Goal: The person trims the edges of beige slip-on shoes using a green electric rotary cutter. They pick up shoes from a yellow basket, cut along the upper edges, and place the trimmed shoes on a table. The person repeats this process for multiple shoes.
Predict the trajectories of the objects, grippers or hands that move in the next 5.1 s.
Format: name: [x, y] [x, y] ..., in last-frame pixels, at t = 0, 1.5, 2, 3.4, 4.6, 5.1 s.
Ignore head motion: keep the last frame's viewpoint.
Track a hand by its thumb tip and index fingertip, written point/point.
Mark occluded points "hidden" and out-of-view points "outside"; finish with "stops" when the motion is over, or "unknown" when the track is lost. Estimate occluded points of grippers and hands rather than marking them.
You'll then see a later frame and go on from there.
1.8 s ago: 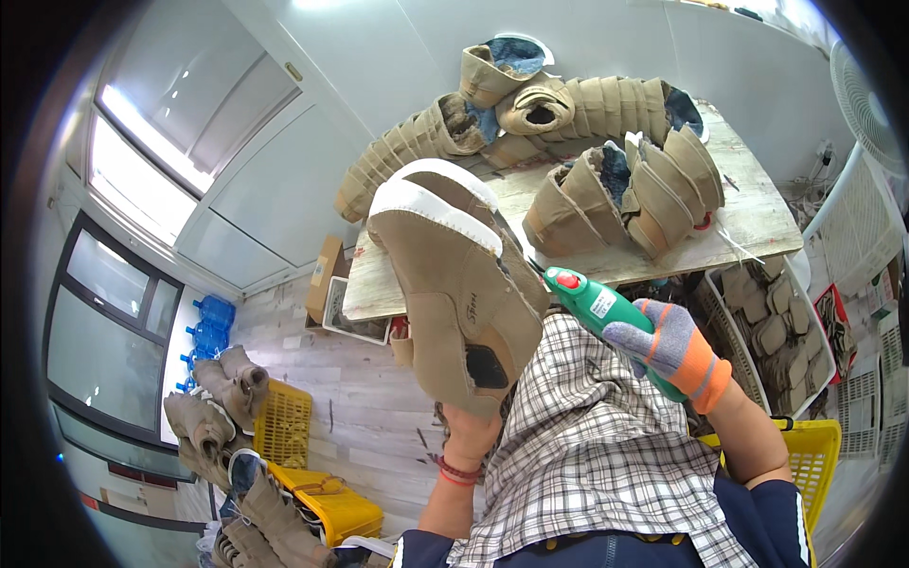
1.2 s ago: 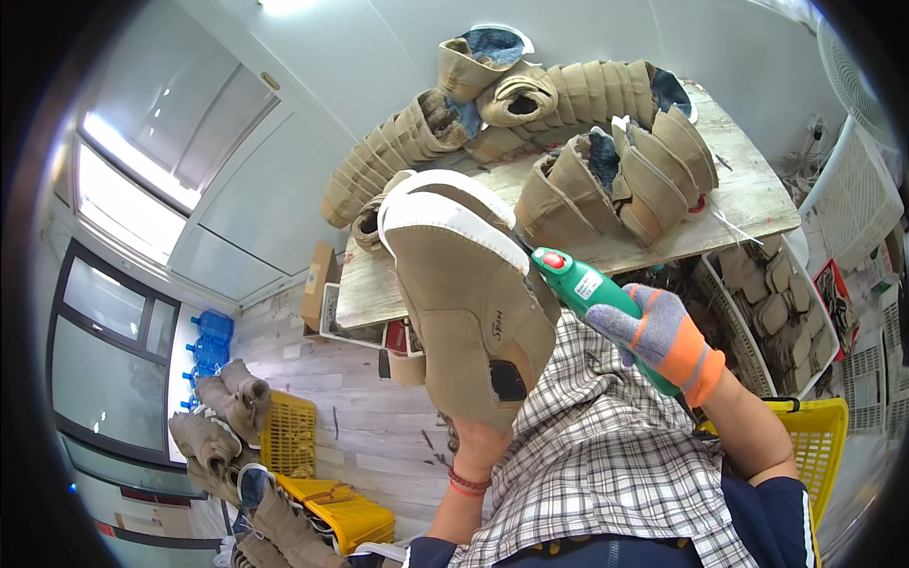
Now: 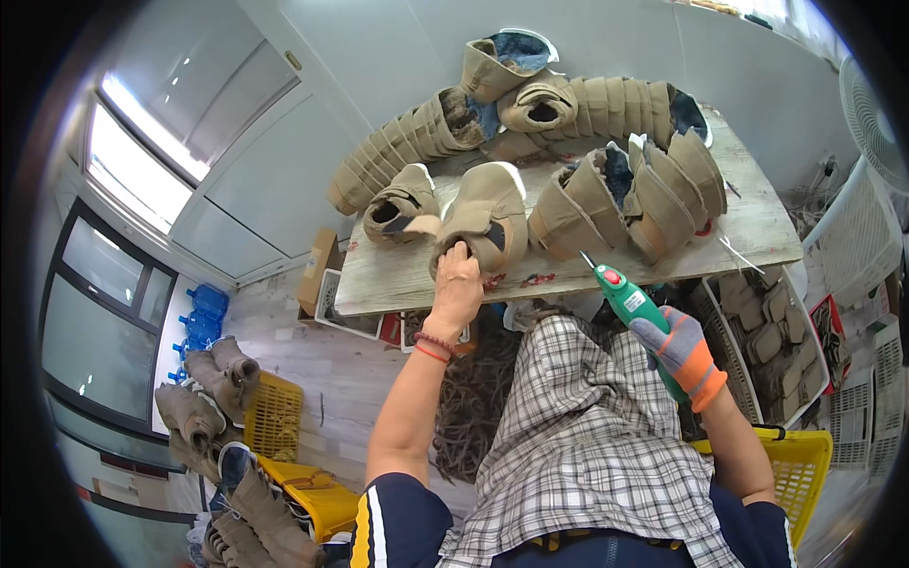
green electric cutter: [636, 311] [664, 329] [663, 333] [659, 341] [649, 342] [650, 342]
beige strapped shoe upper: [483, 220] [484, 234] [476, 232] [474, 208] [491, 294] [499, 307]
left hand: [486, 274]/[478, 267] [470, 264]/[494, 253] [440, 263]/[449, 240] [442, 312]/[443, 288] [408, 289]/[428, 271] [414, 301]/[433, 287]
right hand: [634, 323]/[644, 330] [658, 340]/[666, 347] [660, 348]/[666, 352] [657, 360]/[666, 361] [649, 376]/[680, 329] [650, 373]/[677, 327]

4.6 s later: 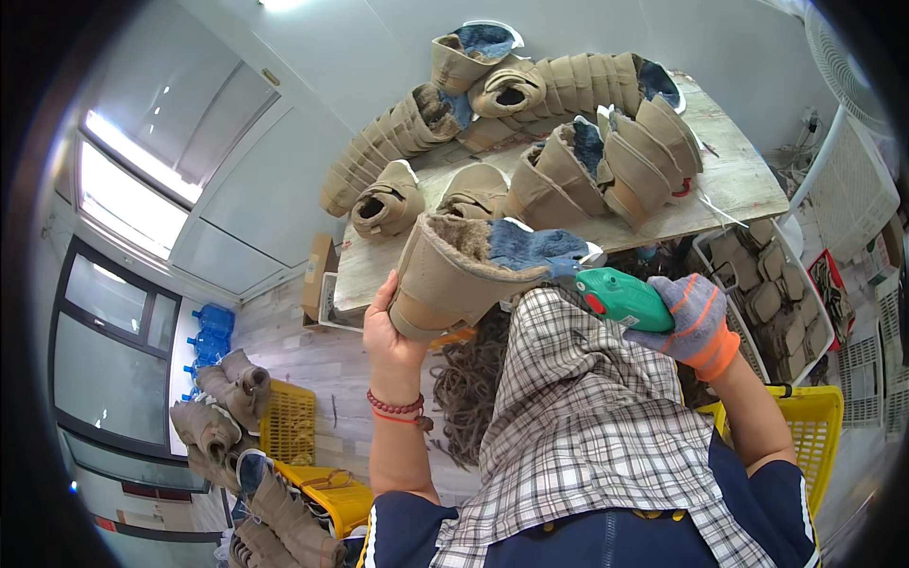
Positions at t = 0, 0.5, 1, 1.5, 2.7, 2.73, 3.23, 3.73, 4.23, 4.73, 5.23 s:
green electric cutter: [626, 301] [630, 302] [610, 316] [571, 309] [563, 283] [563, 282] [578, 245] [604, 327] [575, 389] stops
beige strapped shoe upper: [469, 273] [479, 284] [485, 291] [443, 262] [444, 254] [440, 254] [469, 236] [464, 289] [559, 325] [553, 324] [547, 327]
left hand: [390, 276]/[407, 257] [398, 287]/[414, 272] [410, 293]/[428, 277] [394, 322]/[396, 287] [488, 317]/[485, 299] [490, 315]/[487, 299] [497, 351]/[500, 339] [460, 375]/[460, 367] [505, 375]/[515, 366] [524, 397]/[527, 374] [529, 367]/[544, 365]
right hand: [632, 336]/[655, 284] [635, 335]/[654, 284] [615, 351]/[627, 301] [578, 351]/[589, 305] [566, 329]/[581, 281] [566, 328]/[581, 280] [588, 267]/[598, 270] [611, 355]/[628, 335] [598, 382]/[602, 365] [546, 367]/[564, 359] [548, 382]/[559, 380]

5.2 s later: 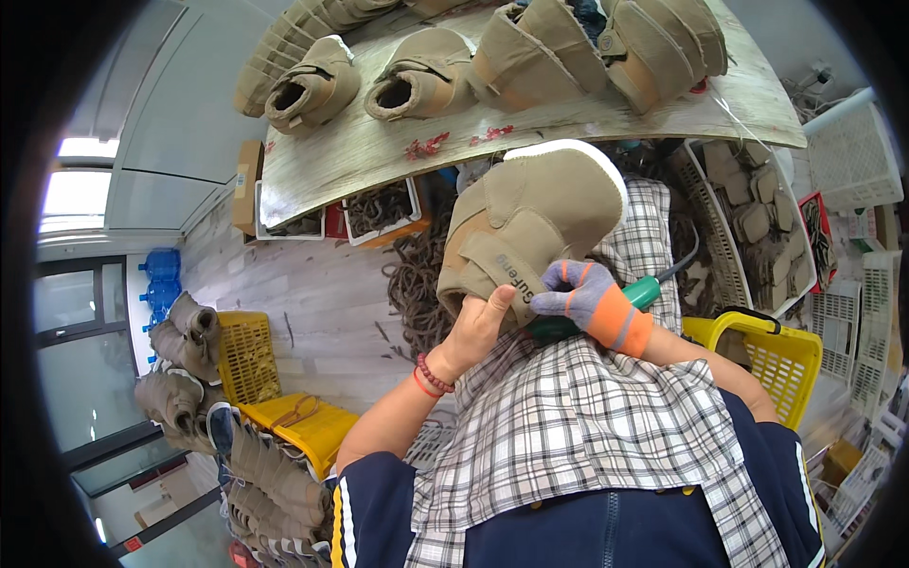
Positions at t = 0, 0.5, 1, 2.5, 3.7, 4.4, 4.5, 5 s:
beige strapped shoe upper: [528, 230] [524, 238] [531, 238] [526, 228] [392, 207] [270, 180] [280, 172] [265, 175]
left hand: [508, 287]/[524, 279] [513, 290]/[524, 301] [506, 295]/[517, 293] [529, 308]/[527, 286] [420, 278]/[412, 263] [269, 186]/[266, 181] [276, 164]/[275, 161] [317, 171]/[307, 177]
right hand: [532, 304]/[545, 299] [543, 281]/[552, 290] [561, 251]/[553, 265] [543, 317]/[565, 289] [573, 306]/[584, 295] [599, 328]/[604, 302] stops

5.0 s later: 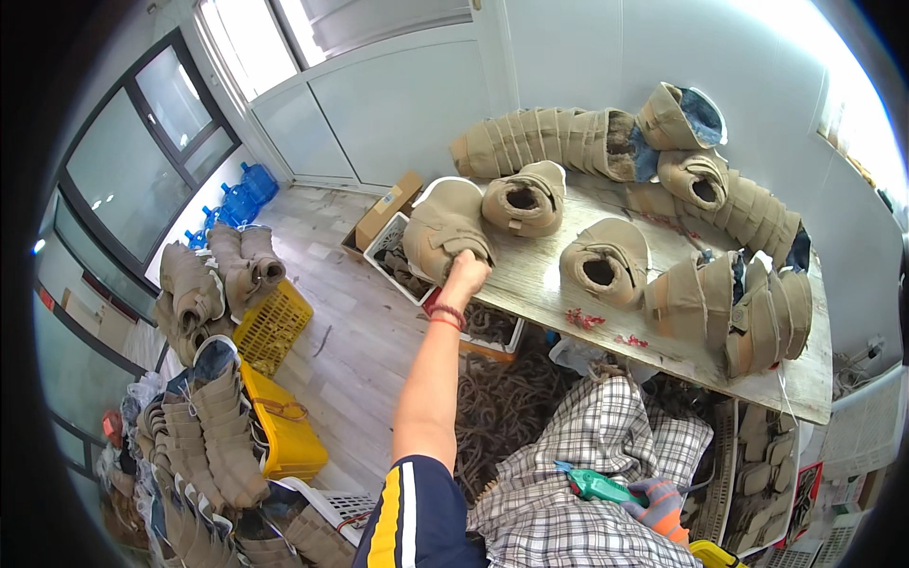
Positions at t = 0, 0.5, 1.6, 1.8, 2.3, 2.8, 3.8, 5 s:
green electric cutter: [608, 490] [610, 490] [603, 491] [606, 491] [605, 490] [603, 491] [606, 491] [694, 500]
beige strapped shoe upper: [447, 230] [447, 231] [456, 248] stops
beige strapped shoe upper: [605, 261] [605, 261] [601, 255] [605, 245] [597, 257] [588, 282] [582, 279] [640, 386]
left hand: [489, 266]/[475, 262] [485, 269]/[471, 271] [618, 317]/[600, 308] [606, 326]/[599, 325] [589, 339]/[592, 330] [583, 326]/[575, 313] [499, 283]/[525, 277] [552, 387]/[585, 380]
right hand: [623, 507]/[634, 492] [623, 507]/[635, 491] [611, 512]/[620, 487] [611, 512]/[620, 487] [612, 511]/[622, 487] [607, 510]/[618, 487] [605, 510]/[624, 493] [632, 387]/[660, 381]

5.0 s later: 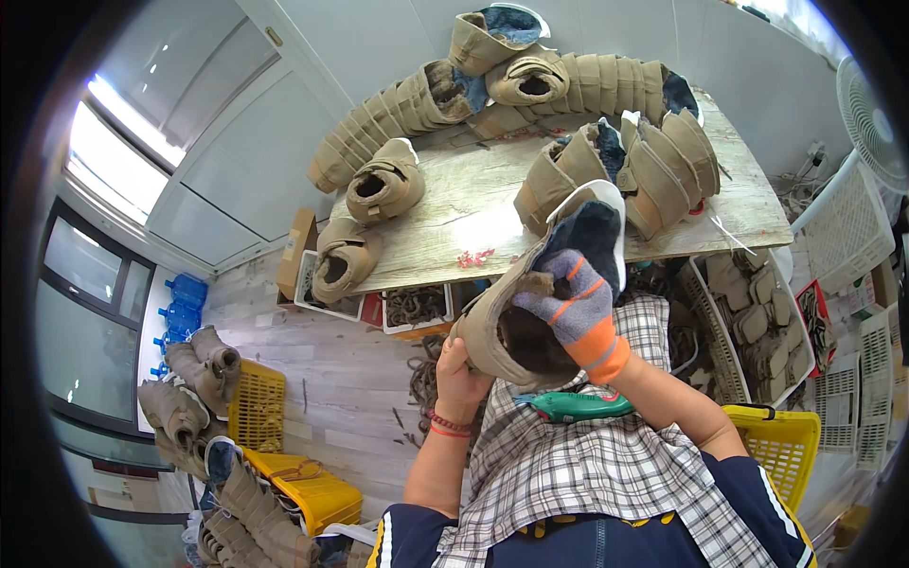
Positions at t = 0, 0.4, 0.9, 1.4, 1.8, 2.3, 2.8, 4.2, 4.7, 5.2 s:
beige strapped shoe upper: [540, 295] [548, 285] [538, 293] [535, 300] [555, 320] [528, 333] [526, 351] [563, 380] [519, 304] [527, 297]
left hand: [448, 337]/[482, 315] [450, 340]/[477, 318] [441, 331]/[460, 307] [450, 345]/[466, 329] [444, 357]/[485, 364] [455, 371]/[482, 347] [476, 381]/[493, 357] [500, 318]/[508, 306] [456, 307]/[461, 307] [469, 322]/[471, 320]
right hand: [514, 301]/[541, 282] [510, 350]/[494, 308] [491, 380]/[482, 336] [493, 368]/[491, 318] [525, 309]/[530, 296] [556, 294]/[577, 239] [565, 346]/[565, 279] [560, 340]/[563, 325] [610, 277]/[623, 244] [572, 318]/[571, 305]

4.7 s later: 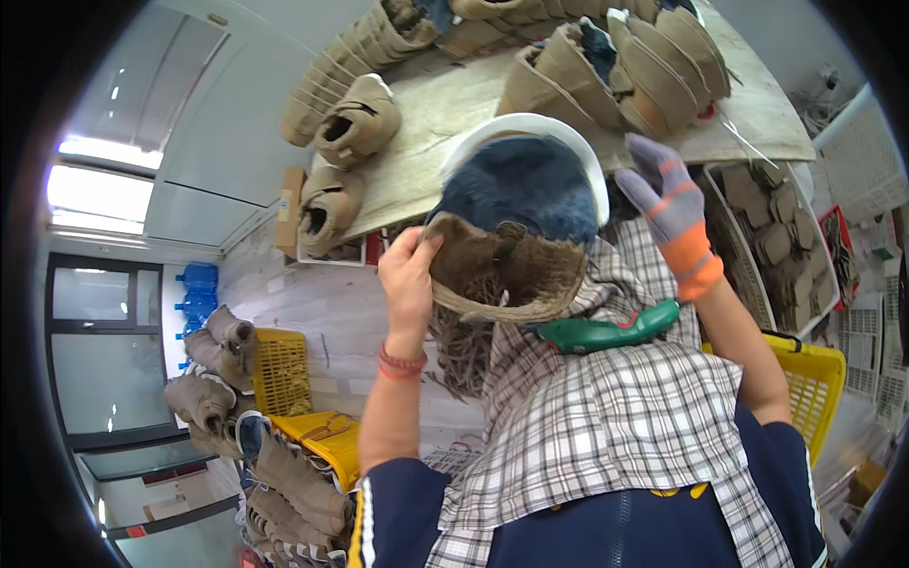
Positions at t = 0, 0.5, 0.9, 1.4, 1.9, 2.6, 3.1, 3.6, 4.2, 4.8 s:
green electric cutter: [604, 332] [604, 332] [604, 332] [604, 332] [604, 332] [604, 332] [626, 310] [607, 325] [599, 341] [592, 345]
beige strapped shoe upper: [511, 224] [518, 216] [523, 231] [541, 233] [602, 290] [527, 302] [467, 320] [506, 323] [508, 320] [512, 316]
left hand: [440, 236]/[446, 236] [456, 251]/[458, 249] [456, 249]/[461, 252] [456, 255]/[480, 249] [523, 245]/[500, 154] [485, 303]/[495, 287] [440, 331]/[448, 308] [472, 353]/[492, 327] [479, 349]/[499, 327] [489, 351]/[508, 333]
right hand: [611, 185]/[623, 148] [572, 236]/[571, 221] [578, 250]/[575, 234] [587, 247]/[583, 228] [590, 261]/[567, 259] [605, 334]/[601, 315] [647, 332]/[656, 303] [658, 338]/[665, 278] [642, 358]/[644, 291] [627, 367]/[626, 306]

